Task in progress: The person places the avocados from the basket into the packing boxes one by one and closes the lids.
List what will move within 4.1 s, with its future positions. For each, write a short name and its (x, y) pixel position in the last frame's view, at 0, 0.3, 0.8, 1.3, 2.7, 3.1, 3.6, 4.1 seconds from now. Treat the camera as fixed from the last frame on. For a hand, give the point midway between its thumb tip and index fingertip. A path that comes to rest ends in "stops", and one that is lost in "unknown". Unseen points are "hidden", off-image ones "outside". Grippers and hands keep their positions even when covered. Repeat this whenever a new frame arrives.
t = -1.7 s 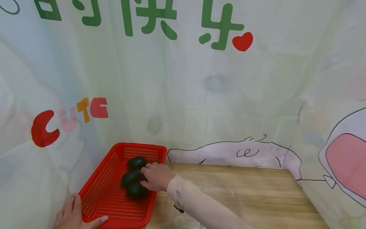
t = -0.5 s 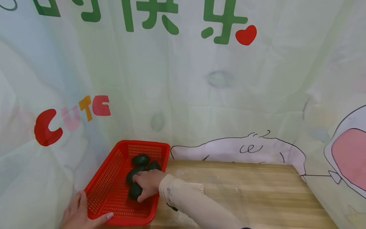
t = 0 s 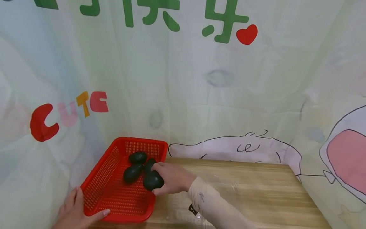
dark green avocado: (153, 181) (175, 183) (193, 192) (192, 203) (194, 214) stops
right hand: (147, 181) (166, 183) (182, 191) (182, 201) (176, 197) (162, 180) (131, 170) (121, 173)

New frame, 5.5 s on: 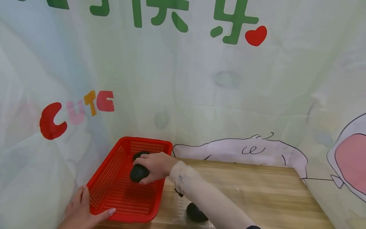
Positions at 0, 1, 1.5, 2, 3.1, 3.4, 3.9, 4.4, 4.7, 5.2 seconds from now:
dark green avocado: (140, 172) (176, 165) (185, 176) (186, 191) (182, 203) (182, 207) stops
right hand: (132, 174) (164, 163) (174, 172) (174, 187) (172, 201) (173, 205) (171, 202) (154, 170) (144, 162) (143, 158)

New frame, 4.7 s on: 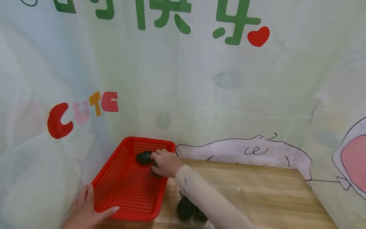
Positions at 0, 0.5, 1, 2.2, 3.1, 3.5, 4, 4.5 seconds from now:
dark green avocado: (156, 170) (156, 170) (158, 171) (155, 165) (199, 170) (204, 178) (201, 183) (202, 183)
right hand: (147, 162) (146, 157) (149, 167) (145, 165) (185, 166) (190, 173) (189, 179) (190, 179)

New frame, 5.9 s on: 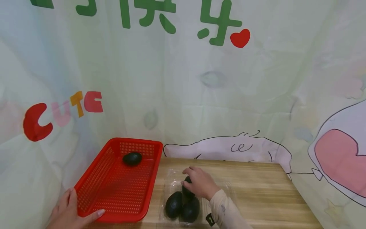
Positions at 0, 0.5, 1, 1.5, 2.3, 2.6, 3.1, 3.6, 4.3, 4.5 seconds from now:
dark green avocado: (132, 159) (132, 159) (132, 159) (129, 158) (129, 162) (131, 168) (127, 174) (127, 168) (158, 152) (170, 153)
right hand: (176, 176) (155, 163) (129, 156) (122, 154) (122, 164) (124, 170) (120, 176) (119, 170) (148, 150) (159, 152)

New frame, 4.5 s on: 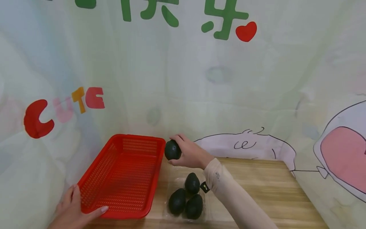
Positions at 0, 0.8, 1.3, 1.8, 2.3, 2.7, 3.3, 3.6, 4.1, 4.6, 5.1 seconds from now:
dark green avocado: (173, 151) (185, 170) (182, 174) (180, 176) (180, 182) stops
left hand: (86, 196) (86, 198) (86, 197) (86, 197) (86, 198) (86, 198) (86, 197) (97, 187) (127, 177) (154, 183) (175, 193)
right hand: (161, 149) (173, 167) (171, 171) (170, 173) (170, 176) (171, 177) (179, 174) (190, 168) (208, 171) (223, 182) (229, 195)

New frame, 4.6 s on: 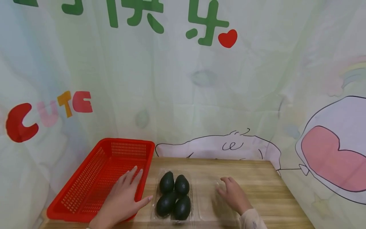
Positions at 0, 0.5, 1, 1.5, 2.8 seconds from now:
left hand: (143, 185) (163, 195) (151, 197) (156, 197) unknown
right hand: (211, 182) (217, 195) (220, 194) (218, 181) unknown

